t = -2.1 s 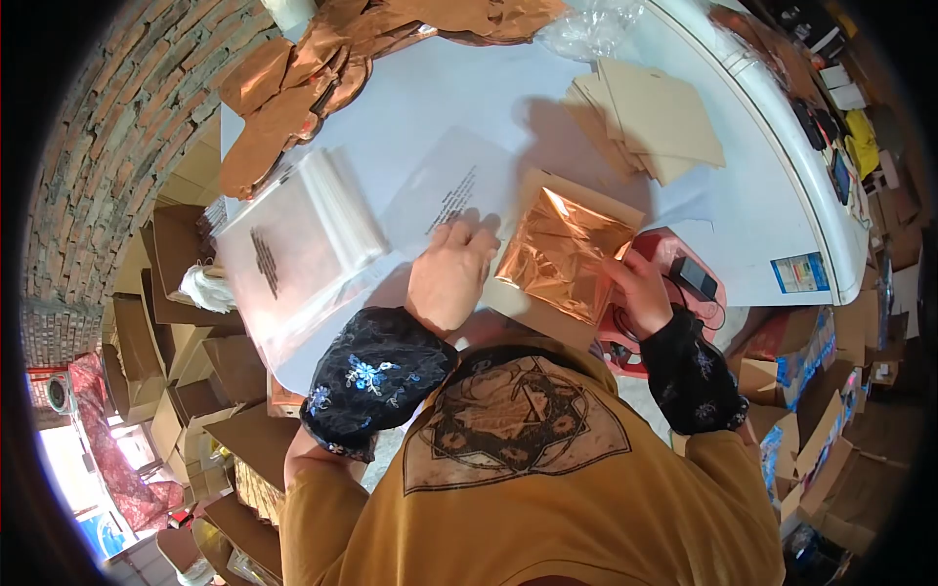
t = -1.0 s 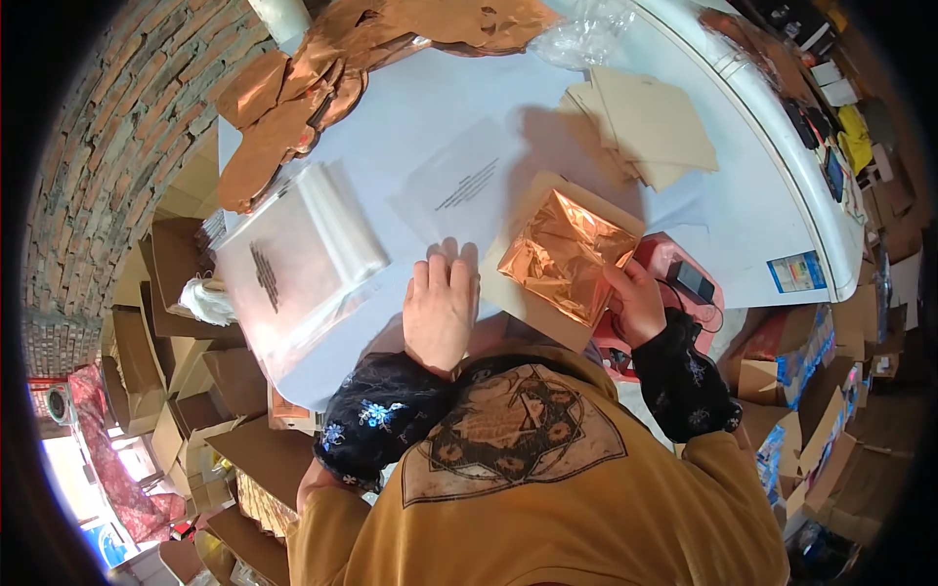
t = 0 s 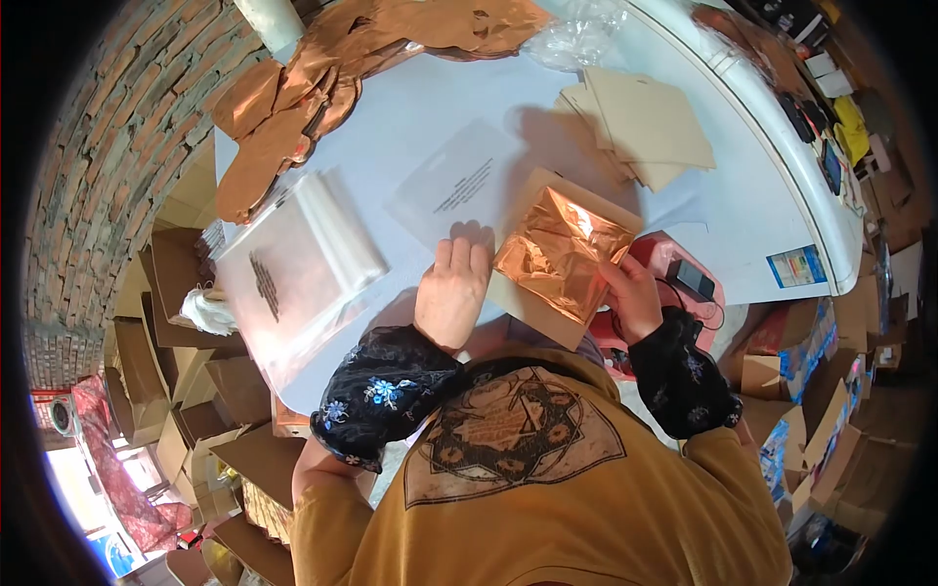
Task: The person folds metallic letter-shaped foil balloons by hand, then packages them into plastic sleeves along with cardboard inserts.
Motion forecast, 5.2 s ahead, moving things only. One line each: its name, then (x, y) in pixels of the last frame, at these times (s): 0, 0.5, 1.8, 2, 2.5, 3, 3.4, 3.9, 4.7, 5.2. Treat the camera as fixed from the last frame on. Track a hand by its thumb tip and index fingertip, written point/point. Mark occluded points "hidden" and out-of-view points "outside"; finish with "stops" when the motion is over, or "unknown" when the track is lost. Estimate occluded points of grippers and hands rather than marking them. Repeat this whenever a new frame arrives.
folded copper foil balloon with cardboard insert: (564, 255) (567, 255) (566, 246) (565, 243) (570, 243) (562, 241) (538, 224) (534, 212) (500, 203) (463, 199)
clear plastic sleeve with printed warning: (460, 188) (462, 188) (462, 175) (458, 175) (453, 178) (449, 185) (428, 184) (421, 180) (429, 185) (441, 195)
left hand: (473, 267)/(473, 264) (486, 252)/(474, 245) (472, 256)/(471, 250) (481, 261)/(473, 249) (471, 263)/(468, 255) (479, 271)/(481, 258) (463, 256)/(461, 237) (478, 224)/(457, 181) (485, 229)/(459, 183) (490, 230)/(458, 185)
right hand: (603, 263)/(594, 257) (606, 259)/(597, 254) (606, 251)/(595, 249) (605, 246)/(596, 248) (612, 248)/(601, 242) (599, 252)/(589, 248) (575, 229)/(566, 227) (566, 218)/(559, 213) (533, 199)/(526, 199) (502, 192)/(506, 188)

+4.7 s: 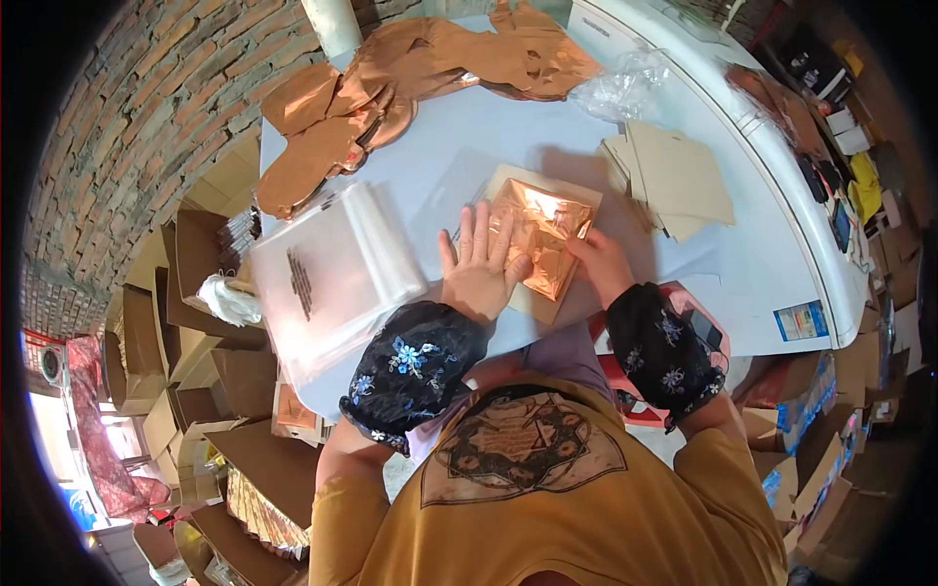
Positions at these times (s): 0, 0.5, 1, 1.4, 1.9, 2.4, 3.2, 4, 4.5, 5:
folded copper foil balloon with cardboard insert: (539, 239) (506, 231) (530, 248) (515, 246) (512, 245) (514, 247) (513, 249) (508, 238) (508, 238) (517, 255)
clear plastic sleeve with printed warning: (476, 212) (487, 223) (516, 240) (506, 239) (504, 238) (508, 239) (508, 242) (504, 231) (505, 234) (517, 251)
left hand: (523, 260)/(504, 215) (528, 262)/(503, 216) (537, 313)/(530, 233) (520, 303)/(485, 237) (514, 303)/(490, 249) (509, 306)/(489, 252) (502, 309)/(481, 257) (502, 300)/(464, 242) (490, 298)/(448, 249) (488, 311)/(457, 260)
right hand: (570, 238)/(563, 238) (542, 228)/(545, 225) (589, 270)/(592, 259) (587, 271)/(590, 232) (585, 275)/(586, 240) (585, 269)/(581, 245) (578, 271)/(585, 251) (572, 270)/(575, 237) (583, 275)/(581, 240) (589, 287)/(576, 275)

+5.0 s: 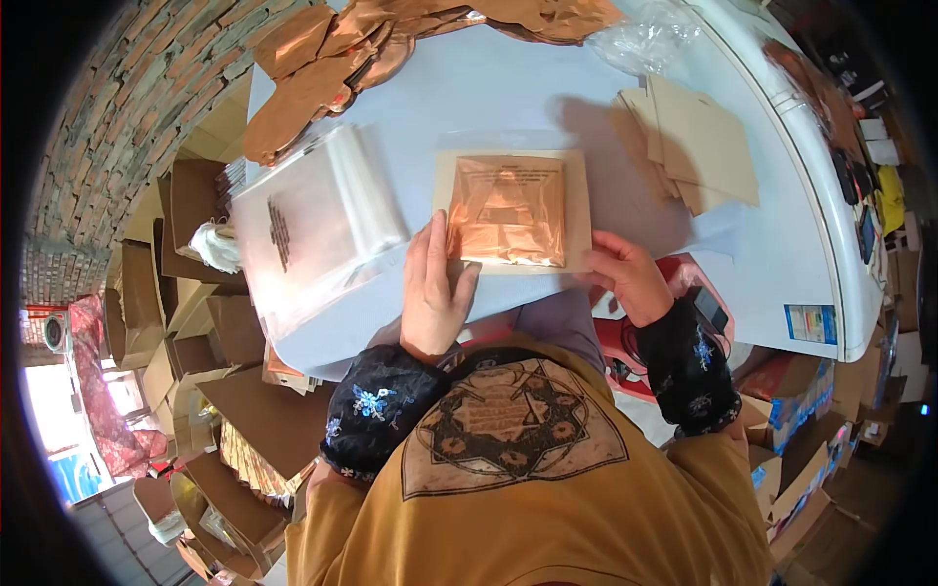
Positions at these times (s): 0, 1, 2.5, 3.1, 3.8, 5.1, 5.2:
folded copper foil balloon with cardboard insert: (509, 209) (512, 218) (510, 241) (498, 191) (495, 175) (500, 168) (500, 168)
clear plastic sleeve with printed warning: (509, 205) (512, 215) (510, 238) (498, 191) (495, 175) (500, 168) (500, 168)
left hand: (471, 269)/(438, 211) (460, 274)/(464, 276) (461, 306)/(469, 316) (452, 270)/(432, 275) (482, 243)/(462, 217) (515, 218)/(507, 175) (515, 218)/(509, 174)
right hand: (587, 253)/(575, 237) (597, 262)/(590, 252) (580, 296)/(580, 299) (573, 231)/(580, 246) (647, 31)/(641, 26) (616, 248)/(625, 247) (611, 248)/(622, 248)

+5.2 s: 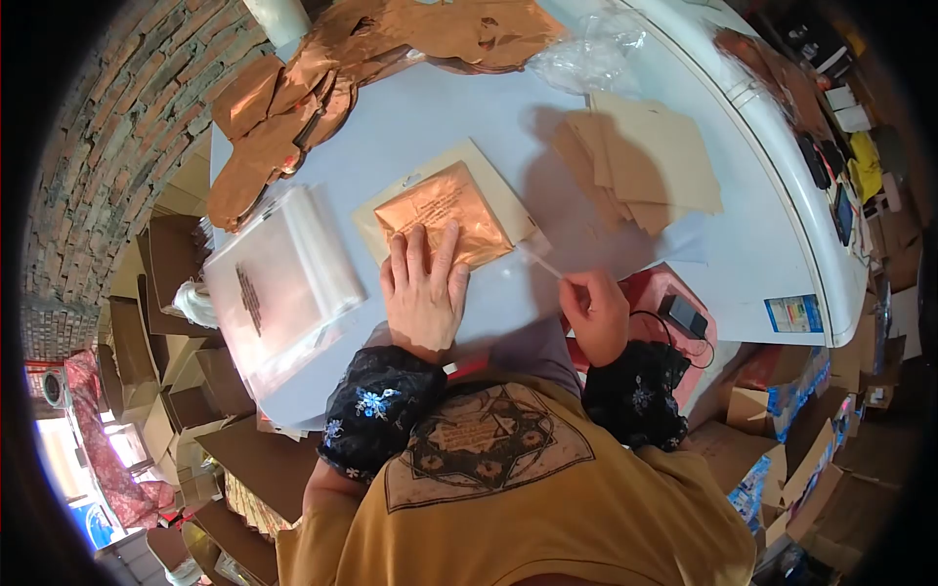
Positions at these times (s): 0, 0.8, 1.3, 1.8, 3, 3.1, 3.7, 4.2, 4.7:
folded copper foil balloon with cardboard insert: (443, 220) (440, 222) (437, 221) (438, 220) (438, 224) (439, 228) (453, 278) stops
clear plastic sleeve with printed warning: (443, 220) (440, 222) (438, 221) (438, 220) (438, 224) (439, 228) (454, 276) stops
left hand: (463, 267)/(452, 225) (464, 268)/(455, 226) (466, 268)/(459, 228) (473, 274)/(472, 239) (479, 280)/(482, 246) (479, 287)/(484, 252) (485, 342)/(494, 307) stops
right hand: (563, 285)/(574, 284) (518, 259)/(535, 255) (515, 258)/(525, 249) (531, 243)/(539, 238) (554, 260)/(563, 253) (551, 264)/(559, 255) (553, 328)/(558, 306) (553, 328)/(557, 312) (557, 325)/(559, 325)

